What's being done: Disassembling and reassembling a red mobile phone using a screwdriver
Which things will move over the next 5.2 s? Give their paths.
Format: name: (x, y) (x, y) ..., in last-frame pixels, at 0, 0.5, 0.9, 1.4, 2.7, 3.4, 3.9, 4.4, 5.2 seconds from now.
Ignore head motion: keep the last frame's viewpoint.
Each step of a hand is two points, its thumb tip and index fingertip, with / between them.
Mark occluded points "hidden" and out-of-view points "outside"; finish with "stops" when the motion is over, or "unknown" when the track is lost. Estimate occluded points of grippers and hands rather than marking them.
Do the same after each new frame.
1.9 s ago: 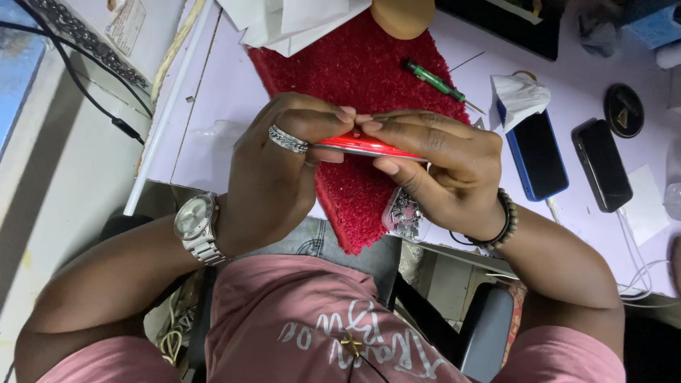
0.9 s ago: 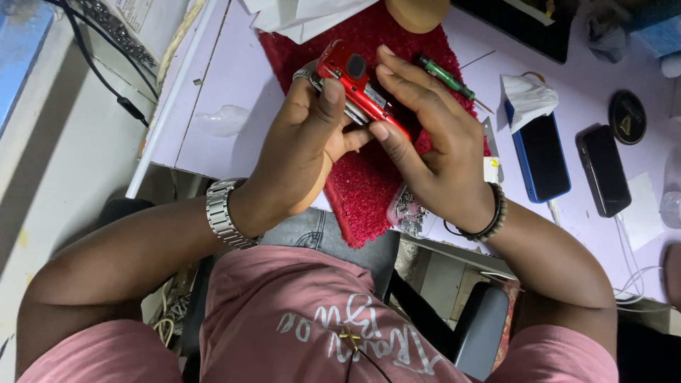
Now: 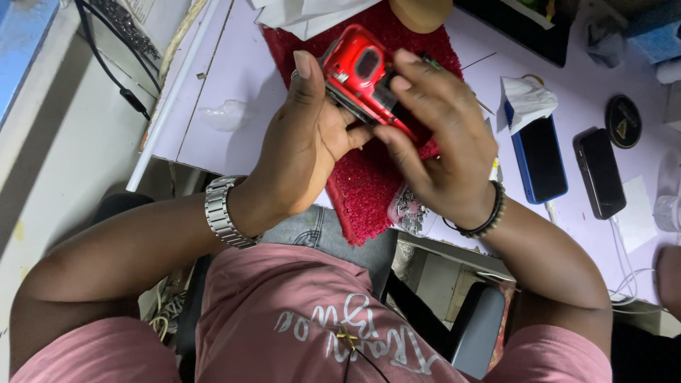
red phone back housing: (375, 87) (381, 83) (379, 88) (385, 97) (409, 84) stops
phone body with blue circuit board: (356, 105) (363, 102) (367, 107) (328, 62) (354, 78) (382, 105) (383, 129) (372, 99) (361, 109)
left hand: (299, 63)/(368, 44) (357, 95)/(360, 77) (357, 105)/(354, 83) (350, 113)/(338, 81) (357, 89)/(344, 43) (382, 119)/(380, 77) (369, 124)/(364, 104) (368, 103)/(341, 78) (360, 95)/(357, 73)
right hand: (377, 129)/(399, 84) (391, 114)/(406, 71) (381, 128)/(400, 83) (377, 145)/(419, 107) (381, 128)/(380, 106) (402, 133)/(389, 123) (401, 146)/(399, 122) (418, 127)/(383, 103) (399, 116)/(362, 115)

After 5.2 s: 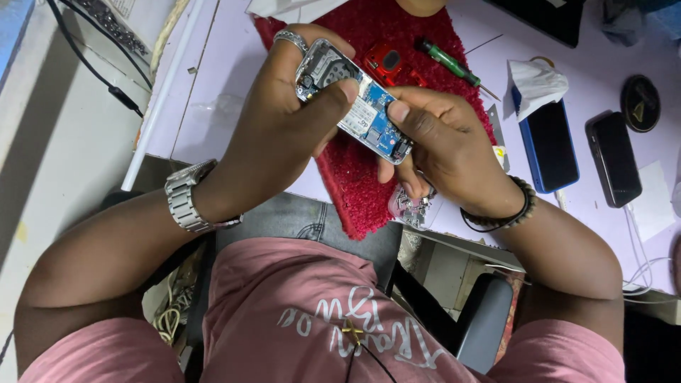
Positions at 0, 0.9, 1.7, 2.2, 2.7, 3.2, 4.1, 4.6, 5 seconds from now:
red phone back housing: (397, 69) (397, 69) (397, 69) (397, 69) (397, 69) (390, 86) (443, 103) (410, 111) (346, 150)
phone body with blue circuit board: (354, 101) (356, 104) (378, 108) (468, 94) (308, 118) (306, 127) (323, 125) (328, 125) (321, 134)
left hand: (352, 86)/(348, 63) (354, 97)/(342, 70) (303, 57)/(377, 64) (408, 99)/(389, 109) (281, 134)/(301, 137) (275, 146)/(315, 103) (292, 156)/(314, 77) (305, 156)/(314, 78) (316, 171)/(314, 97)
right hand: (394, 108)/(357, 106) (370, 152)/(364, 140) (381, 150)/(411, 86) (514, 139)/(577, 40) (396, 110)/(411, 57) (409, 100)/(421, 41) (483, 111)/(420, 63) (443, 139)/(425, 76) (378, 161)/(393, 99)

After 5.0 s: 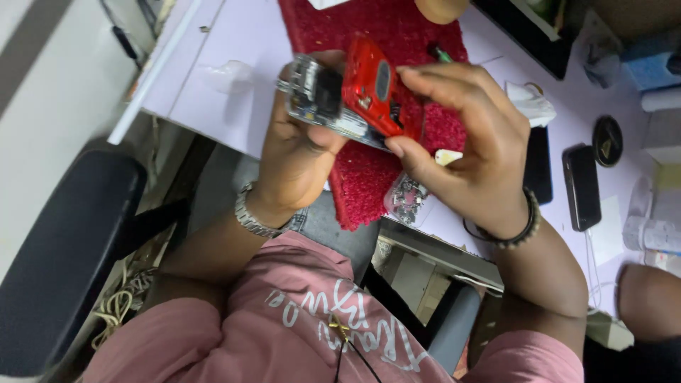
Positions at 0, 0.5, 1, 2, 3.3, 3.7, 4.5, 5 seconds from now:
red phone back housing: (383, 94) (341, 114) (333, 120) (342, 93) (347, 100) (364, 129) (354, 151) (364, 129)
phone body with blue circuit board: (332, 102) (349, 111) (355, 121) (343, 99) (351, 99) (365, 121) (357, 141) (359, 128)
left hand: (323, 139)/(329, 65) (340, 140)/(345, 63) (339, 144)/(361, 64) (326, 98)/(311, 50) (310, 97)/(323, 72) (334, 148)/(354, 80) (343, 149)/(335, 145) (301, 108)/(339, 89)
right hand: (386, 137)/(411, 75) (369, 141)/(386, 88) (368, 148)/(365, 100) (377, 109)/(374, 72) (369, 120)/(359, 97) (407, 137)/(397, 108) (412, 136)/(397, 137) (409, 129)/(391, 117)

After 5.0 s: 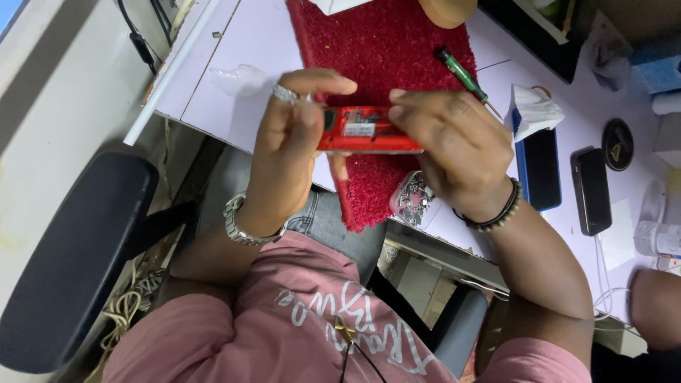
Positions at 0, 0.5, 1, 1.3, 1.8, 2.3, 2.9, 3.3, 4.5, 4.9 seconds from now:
red phone back housing: (367, 128) (366, 139) (367, 145) (376, 122) (377, 127) (371, 125) (374, 129) (348, 114) (379, 106) (373, 106)
phone body with blue circuit board: (364, 129) (366, 149) (367, 153) (382, 122) (386, 130) (381, 130) (382, 135) (356, 122) (381, 110) (375, 111)
left hand: (307, 110)/(344, 92) (335, 139)/(343, 135) (351, 145)/(355, 137) (359, 149)/(309, 62) (356, 157)/(335, 74) (356, 160)/(331, 78) (355, 156)/(342, 74) (353, 122)/(340, 94) (387, 120)/(380, 94) (379, 120)/(374, 89)
right hand: (413, 130)/(395, 118) (387, 155)/(399, 116) (387, 154)/(384, 135) (383, 158)/(399, 141) (374, 166)/(424, 155) (378, 165)/(415, 160) (387, 152)/(401, 165) (378, 183)/(396, 140) unknown

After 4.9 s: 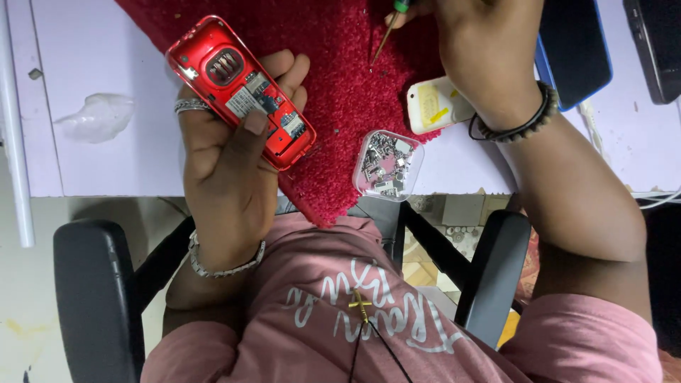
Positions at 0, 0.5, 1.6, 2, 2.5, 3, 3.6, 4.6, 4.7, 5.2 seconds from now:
red phone back housing: (243, 94) (240, 94) (233, 99) (233, 100) (231, 99) (232, 99) (230, 100) stops
phone body with blue circuit board: (250, 99) (248, 98) (237, 100) stops
green-handled screwdriver: hidden (404, 5) (407, 28) (406, 28) (410, 32) (414, 31) (413, 38) (417, 86) (409, 96) (367, 137)
left hand: (257, 113)/(238, 65) (257, 115)/(239, 75) (243, 114)/(242, 81) (244, 116)/(246, 73) (243, 116)/(240, 71) (243, 115)/(242, 67) (241, 115)/(245, 68) (239, 113)/(259, 63) (239, 114)/(256, 64) (236, 111)/(236, 71)

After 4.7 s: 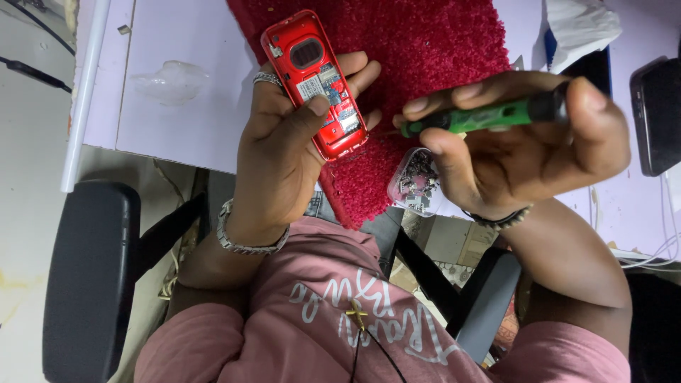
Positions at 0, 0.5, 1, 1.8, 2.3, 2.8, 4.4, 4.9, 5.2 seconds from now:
phone body with blue circuit board: (318, 88) (319, 87) (323, 85) (322, 86) (320, 87) (324, 86) (307, 96) stops
green-handled screwdriver: (479, 116) (427, 147) (423, 148) (429, 150) (426, 145) (420, 155) hidden hidden hidden
left hand: (326, 100)/(342, 62) (323, 98)/(323, 64) (326, 96)/(323, 55) (327, 98)/(324, 65) (325, 100)/(327, 63) (325, 98)/(334, 64) (251, 82)/(336, 81) stops
right hand: (439, 124)/(593, 94) (425, 174)/(456, 142) (405, 177)/(443, 157) (419, 163)/(461, 169) (403, 186)/(464, 153) (390, 174)/(431, 177) unknown

